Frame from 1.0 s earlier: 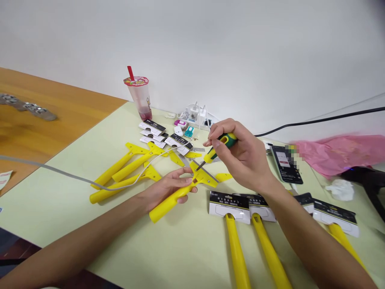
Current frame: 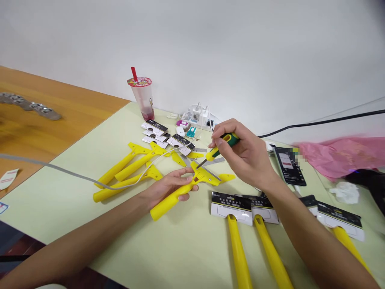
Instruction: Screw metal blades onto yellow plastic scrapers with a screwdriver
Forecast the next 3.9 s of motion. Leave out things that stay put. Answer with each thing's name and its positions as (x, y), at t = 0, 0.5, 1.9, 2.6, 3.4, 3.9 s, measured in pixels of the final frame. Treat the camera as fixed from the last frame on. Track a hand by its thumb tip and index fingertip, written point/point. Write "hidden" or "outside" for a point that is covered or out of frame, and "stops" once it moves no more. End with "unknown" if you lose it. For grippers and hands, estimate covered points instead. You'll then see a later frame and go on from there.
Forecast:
green and yellow screwdriver: (219, 148) (220, 147) (218, 152) (207, 156) stops
right hand: (216, 142)/(214, 139) (218, 140)/(217, 137) (211, 151)/(213, 143) (203, 164)/(191, 149) (205, 163)/(197, 150) (204, 163)/(195, 149)

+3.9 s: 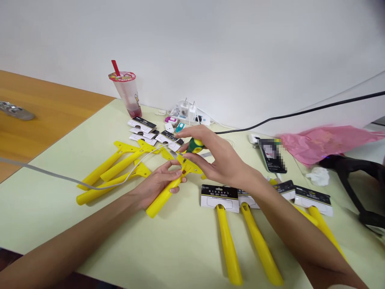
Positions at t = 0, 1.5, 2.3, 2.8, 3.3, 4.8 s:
green and yellow screwdriver: (193, 147) (195, 148) (192, 151) (200, 152) (208, 148) (202, 150)
left hand: (185, 174)/(182, 165) (183, 170)/(179, 163) (184, 171)/(181, 163) (182, 168)/(179, 161) (179, 166)/(175, 159) (179, 166)/(176, 159)
right hand: (189, 156)/(178, 142) (188, 156)/(184, 145) (189, 159)/(176, 145) (200, 160)/(184, 150) (201, 161)/(197, 148) (197, 161)/(193, 149)

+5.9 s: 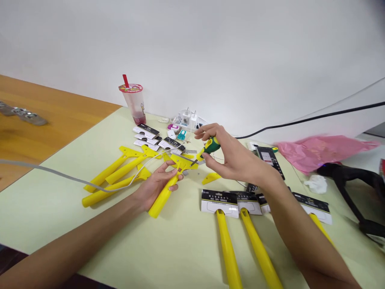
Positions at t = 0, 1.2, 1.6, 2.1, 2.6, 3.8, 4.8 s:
green and yellow screwdriver: (206, 149) (211, 155) (211, 156) (205, 156) (205, 155) (202, 155) (279, 129)
right hand: (202, 155)/(199, 143) (200, 161)/(199, 155) (199, 162)/(200, 155) (197, 165)/(195, 157) (198, 165)/(193, 154) (201, 162)/(191, 157) (261, 143)/(265, 107)

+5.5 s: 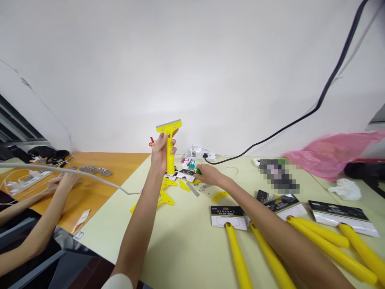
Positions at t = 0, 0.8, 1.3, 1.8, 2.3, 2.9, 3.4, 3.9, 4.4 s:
yellow plastic scraper: (170, 147) (167, 156) (173, 137) (181, 147) (187, 152) (191, 180) (200, 199) (217, 194) (217, 202)
green and yellow screwdriver: (199, 171) (204, 169) (229, 158) (236, 161) (241, 161) (241, 158) (235, 157) (243, 158) (241, 162)
black and white cardboard sleeve: (186, 175) (190, 174) (198, 151) (202, 152) (191, 151) (188, 152) (194, 160) (201, 167) (202, 171)
left hand: (168, 135)/(167, 133) (175, 146)/(169, 143) (156, 125)/(141, 132) (175, 142)/(159, 139) (177, 139)/(176, 134) (187, 160)/(187, 156) (183, 153)/(191, 146) (199, 168)/(198, 154) (206, 176)/(203, 175)
right hand: (195, 175)/(198, 173) (201, 172)/(198, 172) (219, 163)/(216, 164) (219, 167)/(222, 167) (218, 165)/(216, 166) (213, 156)/(214, 152) (207, 158)/(220, 158) (213, 159)/(222, 158) (215, 167)/(221, 164)

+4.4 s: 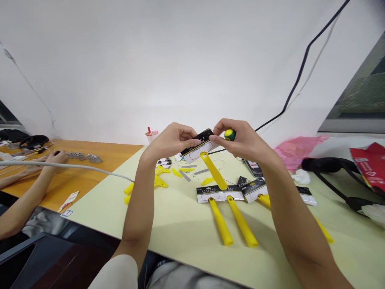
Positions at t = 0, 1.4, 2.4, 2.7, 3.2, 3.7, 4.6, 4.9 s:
yellow plastic scraper: (210, 165) (214, 218) (235, 218) stops
green and yellow screwdriver: (230, 135) (251, 228) (254, 198) (256, 187) (244, 182) (250, 197) (253, 193) (253, 194)
black and white cardboard sleeve: (199, 145) (205, 191) (221, 190) stops
yellow plastic scraper: (155, 184) (155, 184) (155, 184) (142, 192) (191, 206) (255, 191) (242, 178) (243, 178)
left hand: (204, 143)/(201, 146) (221, 254)/(226, 216) (167, 191)/(169, 179) (149, 190)/(151, 185) (188, 191)/(191, 192) (233, 183)/(233, 177) (199, 181)/(202, 177) (204, 187)/(207, 187)
right hand: (211, 138)/(215, 139) (239, 226)/(233, 209) unknown

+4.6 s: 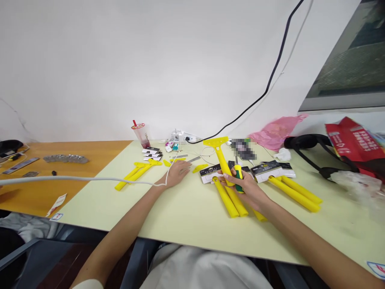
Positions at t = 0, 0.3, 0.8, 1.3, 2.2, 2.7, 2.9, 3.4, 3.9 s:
green and yellow screwdriver: (238, 174) (239, 175) (235, 176) (233, 176) (229, 186) stops
yellow plastic scraper: (223, 161) (224, 160) (220, 166) (214, 170) (206, 186) stops
metal scraper blade: hidden hidden (190, 174) (191, 161) hidden hidden hidden hidden hidden
yellow plastic clamp plate: (200, 168) (200, 168) (196, 174) (192, 168) (189, 174) (190, 175) (192, 171) stops
left hand: (190, 170)/(192, 166) (195, 175)/(197, 174) (195, 176)/(195, 174) (190, 164)/(188, 161) (192, 165)/(195, 164) (195, 166)/(199, 166) (194, 165)/(198, 163) stops
right hand: (224, 174)/(233, 175) (225, 173)/(227, 173) (221, 176)/(224, 176) (219, 181)/(230, 180) (218, 192)/(229, 188) (216, 191)/(226, 189) (216, 190)/(225, 188) (215, 196)/(225, 189) (216, 192)/(228, 190)

